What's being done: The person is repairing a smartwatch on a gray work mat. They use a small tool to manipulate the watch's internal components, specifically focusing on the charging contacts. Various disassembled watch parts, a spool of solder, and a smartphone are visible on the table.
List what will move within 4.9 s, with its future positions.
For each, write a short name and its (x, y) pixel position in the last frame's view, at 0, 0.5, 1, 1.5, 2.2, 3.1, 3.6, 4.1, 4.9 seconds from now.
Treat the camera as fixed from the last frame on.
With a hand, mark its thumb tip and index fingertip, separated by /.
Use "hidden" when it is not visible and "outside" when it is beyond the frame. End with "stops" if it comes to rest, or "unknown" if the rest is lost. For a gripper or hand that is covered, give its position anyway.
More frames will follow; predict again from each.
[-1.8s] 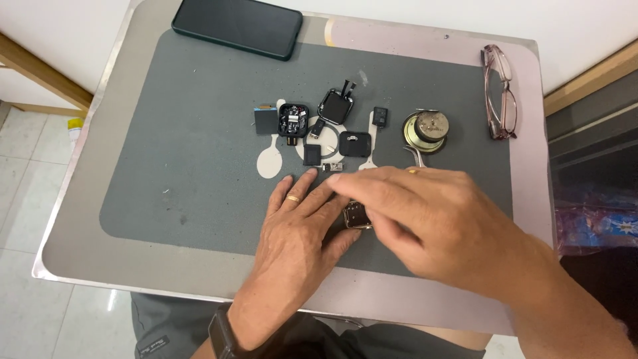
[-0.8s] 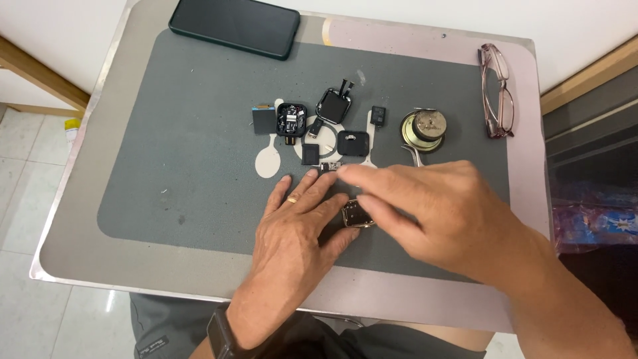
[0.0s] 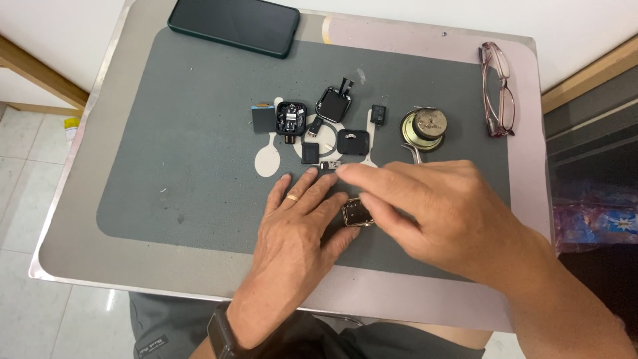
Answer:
right hand: (368, 191)/(341, 178) (376, 190)/(343, 175) (379, 193)/(340, 180) (365, 188)/(345, 176) (377, 180)/(344, 176) (374, 194)/(339, 183) (374, 201)/(333, 193) (364, 196)/(340, 184) (362, 192)/(340, 181)

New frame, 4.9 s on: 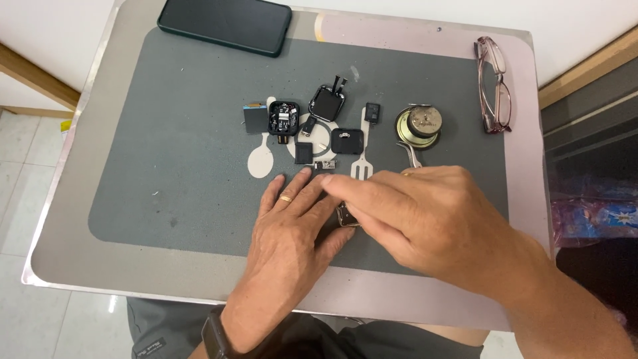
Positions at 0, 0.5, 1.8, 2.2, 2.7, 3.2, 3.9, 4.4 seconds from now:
right hand: (354, 192)/(331, 181) (344, 190)/(337, 178) (374, 191)/(328, 183) (368, 194)/(331, 177) (349, 188)/(350, 169) (363, 176)/(342, 168) (365, 190)/(334, 166) (357, 188)/(352, 156)

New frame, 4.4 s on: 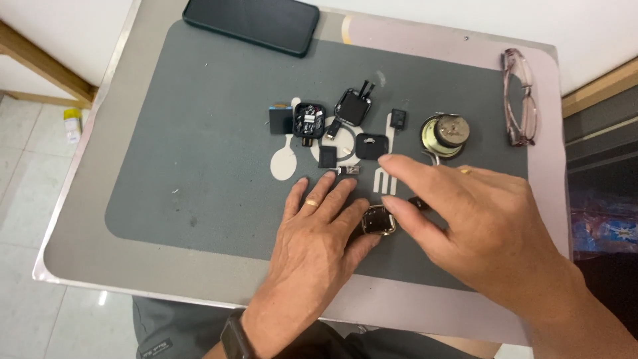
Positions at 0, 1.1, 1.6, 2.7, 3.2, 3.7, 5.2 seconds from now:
right hand: (389, 197)/(389, 164) (413, 186)/(376, 173) (400, 194)/(375, 174) (417, 195)/(382, 165) (397, 197)/(396, 161) (404, 208)/(380, 176) (393, 217)/(379, 169)

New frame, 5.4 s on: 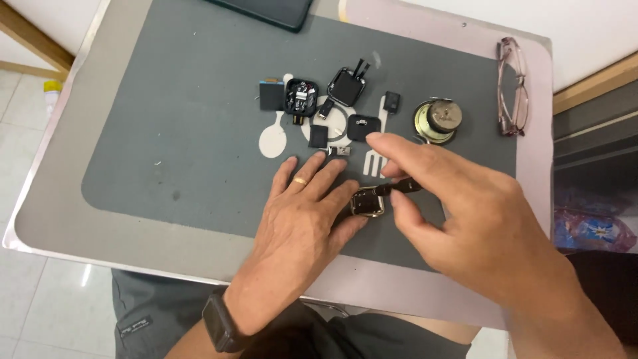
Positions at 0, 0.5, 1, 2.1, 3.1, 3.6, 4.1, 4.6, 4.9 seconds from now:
black precision screwdriver: (401, 186) (412, 182) (398, 190) (408, 184) (408, 183) (452, 157) (561, 92) (574, 87) (601, 81)
left hand: (362, 217)/(354, 185) (362, 219)/(354, 186) (362, 217)/(354, 185) (363, 219)/(352, 187) (361, 220)/(353, 184) (361, 230)/(351, 184) (434, 132)/(437, 112) (456, 110)/(436, 121) (450, 103)/(423, 110)
right hand: (408, 188)/(378, 142) (392, 174)/(382, 136) (391, 196)/(370, 146) (400, 175)/(378, 143) (403, 174)/(381, 137) (433, 152)/(442, 96) (548, 77)/(594, 7) (553, 78)/(599, 9) (585, 65)/outside

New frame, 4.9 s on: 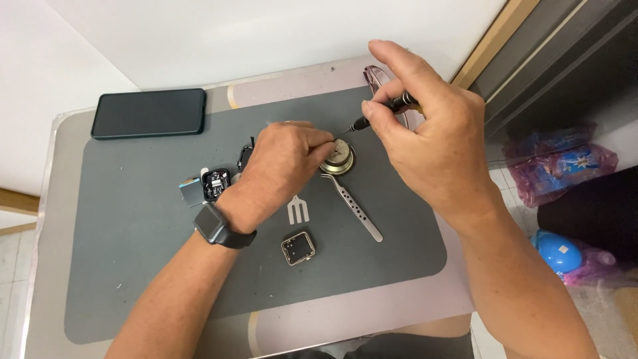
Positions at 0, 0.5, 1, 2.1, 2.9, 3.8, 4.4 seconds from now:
black precision screwdriver: (387, 110) (383, 138) (386, 236) (231, 268) (236, 263) (225, 258) (218, 254)
gold smartwatch case: (297, 248) (297, 248) (305, 247) (255, 275) (252, 276) (250, 277) (249, 270)
left hand: (329, 143)/(306, 160) (283, 151)/(253, 177) (308, 263)/(290, 237) (258, 292)/(242, 264) (256, 292)/(241, 265) (252, 292)/(240, 269) (252, 286)/(237, 263)
right hand: (375, 100)/(374, 52) (360, 131)/(354, 82) (381, 228)/(372, 199) (211, 238)/(188, 249) (213, 241)/(197, 243) (197, 267)/(193, 276) (207, 245)/(169, 242)

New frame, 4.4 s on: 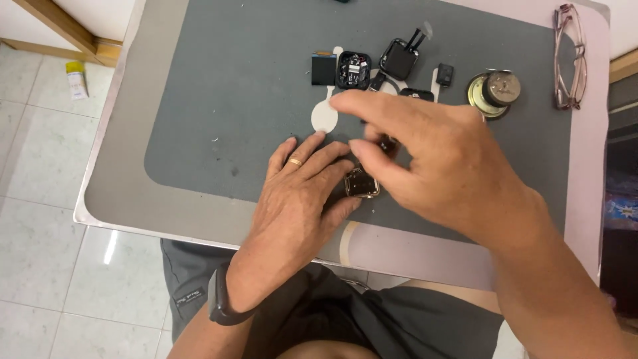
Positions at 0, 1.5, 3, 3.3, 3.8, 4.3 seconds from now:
black precision screwdriver: (387, 148) (377, 163) (388, 157) stops
right hand: (367, 133)/(340, 110) (384, 151)/(331, 130) (365, 134)/(347, 124) (366, 135)/(340, 123) (376, 146)/(346, 120) (379, 142)/(341, 121)

